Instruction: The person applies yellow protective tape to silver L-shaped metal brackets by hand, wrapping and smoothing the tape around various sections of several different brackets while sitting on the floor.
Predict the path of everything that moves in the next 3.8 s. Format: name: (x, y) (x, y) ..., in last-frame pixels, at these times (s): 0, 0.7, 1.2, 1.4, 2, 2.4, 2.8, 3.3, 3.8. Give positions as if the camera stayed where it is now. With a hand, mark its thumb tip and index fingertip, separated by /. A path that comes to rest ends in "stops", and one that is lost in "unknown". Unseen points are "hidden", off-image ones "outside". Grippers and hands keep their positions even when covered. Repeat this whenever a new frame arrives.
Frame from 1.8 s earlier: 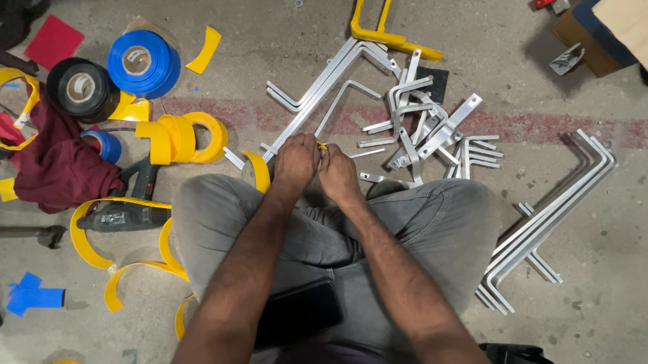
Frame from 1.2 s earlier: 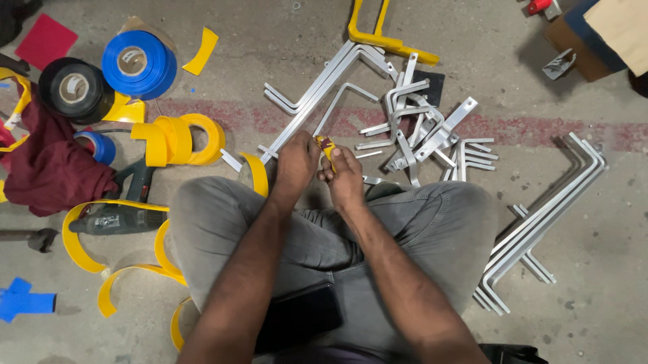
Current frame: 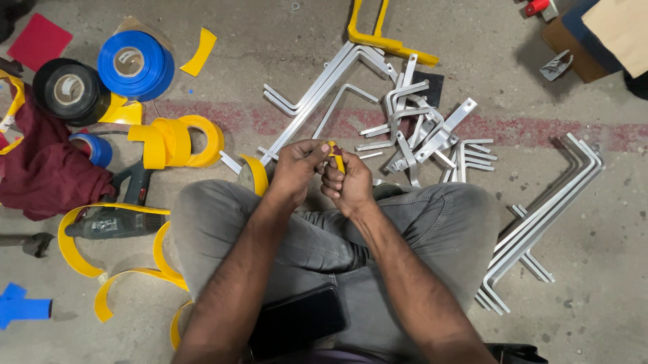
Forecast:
small yellow-wrapped piece with maroon tip: (337, 158) (343, 170) (337, 156) (336, 157) (337, 160) (336, 159) (337, 164) (329, 150) (238, 87)
left hand: (327, 147)/(333, 147) (279, 139)/(279, 124) (319, 151)/(320, 147) (323, 145)/(327, 143) (328, 150)/(326, 153) (329, 150)/(331, 151) (332, 154)/(336, 147) (331, 148)/(333, 145) (245, 105)/(243, 96)
right hand: (342, 151)/(337, 164) (361, 151)/(337, 170) (338, 153)/(339, 146) (337, 152)/(337, 146) (339, 155)/(340, 151) (339, 152)/(339, 149) (344, 146)/(339, 149) (344, 139)/(332, 134) (338, 176)/(341, 176)

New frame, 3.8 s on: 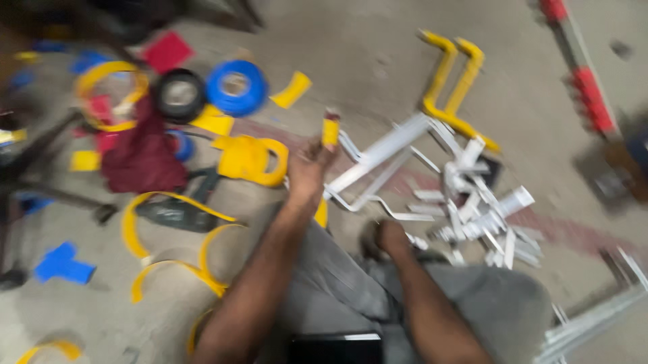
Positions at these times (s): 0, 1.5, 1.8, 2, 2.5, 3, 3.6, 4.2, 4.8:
left hand: (331, 146)/(330, 137) outside outside outside outside outside outside outside (351, 170)/(351, 171)

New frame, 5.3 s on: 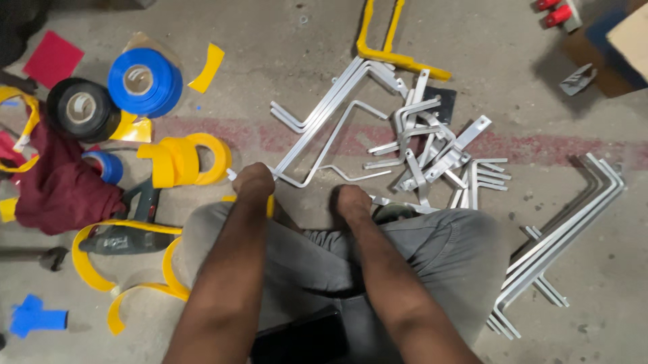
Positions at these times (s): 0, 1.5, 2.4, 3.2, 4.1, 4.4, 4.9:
long yellow sleeve strip: (269, 205) (211, 250) (194, 292) outside outside (110, 352) (295, 274)
silver bent metal bracket: (330, 141) (330, 141) (330, 141) hidden (325, 300) (311, 332) (304, 223)
left hand: (266, 178)/(263, 175) (368, 296)/(377, 250) (348, 337)/(352, 318) (186, 321)/(153, 320) (276, 320)/(259, 284) (275, 329)/(260, 293) (320, 255)/(307, 205)
right hand: (344, 197)/(344, 195) (406, 268)/(395, 264) (348, 306)/(330, 271) (325, 173)/(330, 165) (362, 306)/(373, 295) (356, 317)/(371, 307) (329, 231)/(317, 152)

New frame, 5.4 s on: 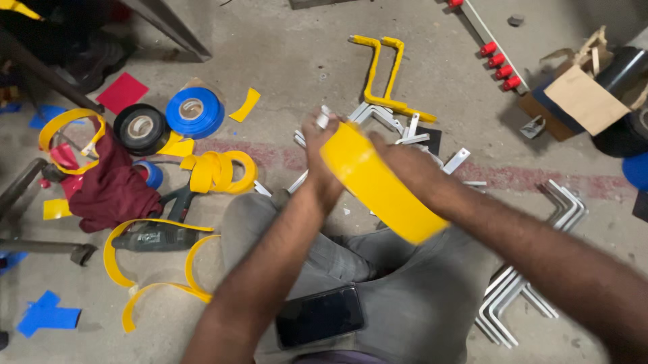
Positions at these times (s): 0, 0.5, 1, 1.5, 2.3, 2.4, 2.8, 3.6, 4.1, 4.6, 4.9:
long yellow sleeve strip: (380, 187) (400, 244) (400, 173) (439, 160) (435, 189) (435, 192) (428, 191) (426, 186) (431, 204) (434, 223) (435, 205)
silver bent metal bracket: (324, 119) (328, 191) hidden hidden (349, 190) (351, 191) (344, 188) (340, 192) (341, 187) (346, 196) (344, 192)
left hand: (334, 119)/(322, 109) (324, 197)/(325, 184) (338, 185)/(338, 159) (354, 184)/(348, 172) (349, 193)/(347, 181) (351, 198)/(348, 180) (360, 188)/(349, 178) (354, 188)/(347, 192) (350, 184)/(340, 185) (356, 199)/(353, 190) (352, 193)/(346, 194)
right hand: (364, 175)/(371, 140) (371, 200)/(373, 188) (355, 179)/(354, 173) (528, 148)/(528, 128) (369, 195)/(371, 186) (371, 197)/(373, 194) (352, 187)/(353, 166) (358, 198)/(360, 194) (364, 199)/(365, 193) (362, 205)/(366, 191) (370, 203)/(373, 200)

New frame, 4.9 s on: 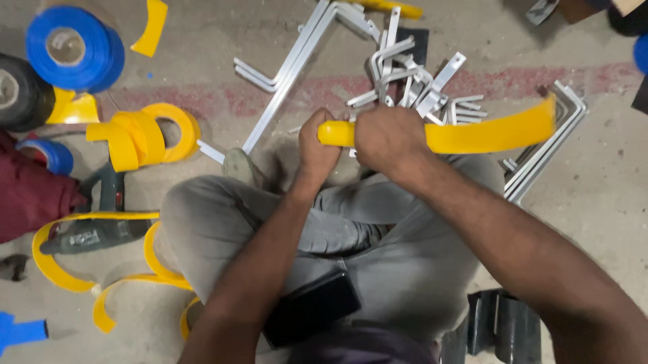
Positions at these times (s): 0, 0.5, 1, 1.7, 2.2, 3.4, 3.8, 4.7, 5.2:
long yellow sleeve strip: (451, 138) (444, 148) (378, 167) (272, 156) (278, 124) (296, 137) (396, 138) (388, 175) (361, 156)
silver bent metal bracket: (336, 133) (346, 135) (331, 137) hidden hidden hidden (396, 138) (388, 175) (361, 156)
left hand: (346, 129)/(337, 131) (348, 140)/(338, 132) (345, 140)/(340, 135) (329, 131)/(334, 118) (338, 140)/(328, 118) (345, 152)/(344, 137) (333, 123)/(326, 111) (243, 171)/(291, 163) (258, 156)/(262, 149)
right hand: (370, 145)/(374, 140) (378, 148)/(383, 143) (326, 140)/(336, 111) (300, 159)/(296, 137) (311, 126)/(309, 112) (311, 148)/(312, 132) (476, 126)/(480, 127) (499, 160)/(489, 175) (462, 123)/(446, 132)

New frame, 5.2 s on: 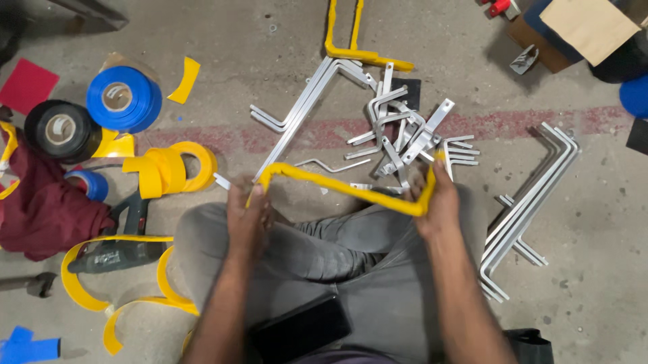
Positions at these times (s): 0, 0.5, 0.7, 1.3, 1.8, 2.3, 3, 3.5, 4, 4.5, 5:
long yellow sleeve strip: (346, 189) (318, 37) (310, 10) (312, 21) stops
silver bent metal bracket: (346, 189) (318, 37) (310, 10) (312, 21) stops
silver bent metal bracket: hidden hidden hidden hidden (540, 191) (528, 202) (523, 201) (517, 201) (369, 90) (317, 143) (326, 136)
loosely coiled yellow sleeve roll: (174, 170) (174, 170) (174, 170) (174, 170) (174, 170) (174, 170) (174, 170) (174, 170) (174, 170) (174, 170) (171, 152)
left hand: (252, 187)/(257, 181) (265, 64)/(267, 76) (267, 48)/(255, 49) (285, 129)/(284, 124) (283, 141)/(280, 128) (252, 165)/(246, 153) (237, 158)/(227, 151) (240, 160)/(232, 154) (199, 130)/(195, 122) (209, 256)/(201, 244) (166, 157)/(152, 150)
right hand: (439, 161)/(426, 169) (404, 108)/(388, 114) (378, 114)/(376, 117) (377, 131)/(380, 125) (520, 203)/(527, 203) (466, 244)/(488, 253) (470, 226)/(484, 223) (495, 238)/(492, 235) (421, 124)/(423, 119) (353, 144)/(349, 135) (363, 128)/(361, 116)

